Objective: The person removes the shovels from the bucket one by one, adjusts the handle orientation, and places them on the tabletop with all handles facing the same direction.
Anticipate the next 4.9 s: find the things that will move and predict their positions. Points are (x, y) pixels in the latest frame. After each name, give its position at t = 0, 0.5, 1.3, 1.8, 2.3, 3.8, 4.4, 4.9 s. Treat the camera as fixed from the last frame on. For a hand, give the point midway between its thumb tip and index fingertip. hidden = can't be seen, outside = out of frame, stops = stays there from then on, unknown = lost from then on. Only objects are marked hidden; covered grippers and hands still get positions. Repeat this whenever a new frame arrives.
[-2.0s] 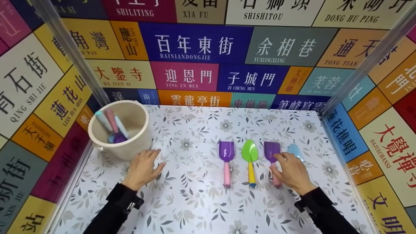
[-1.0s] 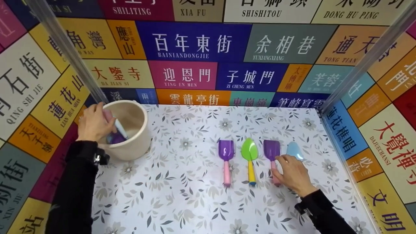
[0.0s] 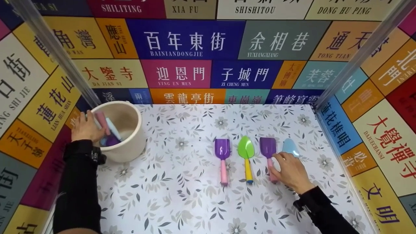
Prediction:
light blue plastic shovel: (103, 139) (98, 132) (100, 136) (102, 141) (94, 145) (138, 135) (188, 140) (211, 144)
left hand: (103, 116) (99, 120) (110, 128) (112, 133) (98, 130) (132, 124) (180, 138) (202, 144)
right hand: (275, 157) (275, 157) (275, 158) (276, 157) (277, 157) (268, 143) (245, 134) (230, 131)

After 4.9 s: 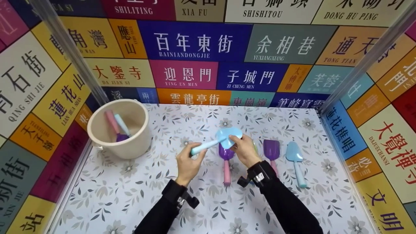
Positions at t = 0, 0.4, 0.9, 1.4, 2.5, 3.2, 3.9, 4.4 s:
light blue plastic shovel: (216, 141) (220, 141) (226, 142) (224, 142) (222, 144) (219, 146) (202, 146) (198, 148)
left hand: (207, 143) (209, 144) (210, 143) (218, 146) (218, 151) (217, 154) (206, 152) (204, 154)
right hand: (234, 132) (236, 132) (244, 131) (238, 133) (234, 133) (244, 138) (280, 146) (283, 149)

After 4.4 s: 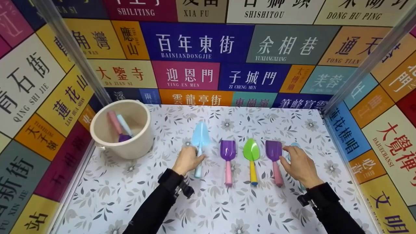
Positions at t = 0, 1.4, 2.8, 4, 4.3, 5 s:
light blue plastic shovel: (200, 149) (205, 160) stops
left hand: (206, 155) (210, 162) (201, 157) (125, 107) (115, 103) (124, 114)
right hand: (286, 150) (284, 157) (284, 157) (253, 166) (248, 169) (246, 173)

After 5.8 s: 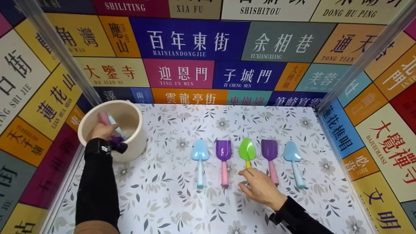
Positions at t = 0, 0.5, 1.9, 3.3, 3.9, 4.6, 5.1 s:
purple shovel with pink handle: (109, 127) (123, 124) (118, 124) (118, 130) (170, 148) (202, 160) (207, 162)
left hand: (122, 125) (131, 124) (125, 123) (126, 129) (177, 146) (207, 158) (212, 161)
right hand: (243, 176) (243, 176) (247, 174) (249, 170) (235, 156) (221, 145) (221, 145)

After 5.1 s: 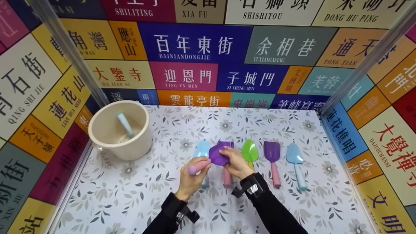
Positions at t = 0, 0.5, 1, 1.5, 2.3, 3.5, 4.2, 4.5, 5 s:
purple shovel with pink handle: (209, 161) (221, 159) (225, 160) (224, 160) (220, 162) (200, 159) (179, 154) (179, 156) (182, 160)
left hand: (214, 160) (206, 163) (204, 165) (214, 164) (221, 163) (202, 162) (184, 157) (185, 159) (188, 162)
right hand: (223, 146) (241, 142) (246, 143) (245, 143) (239, 145) (249, 155) (269, 163) (273, 165) (273, 168)

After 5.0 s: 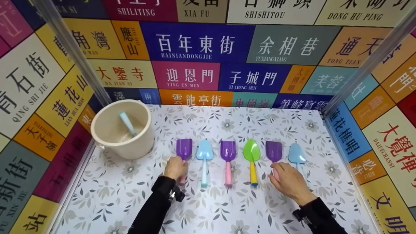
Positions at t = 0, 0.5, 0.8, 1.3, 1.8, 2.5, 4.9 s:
left hand: (190, 162) (188, 163) (188, 164) (181, 160) (165, 139) (138, 116) unknown

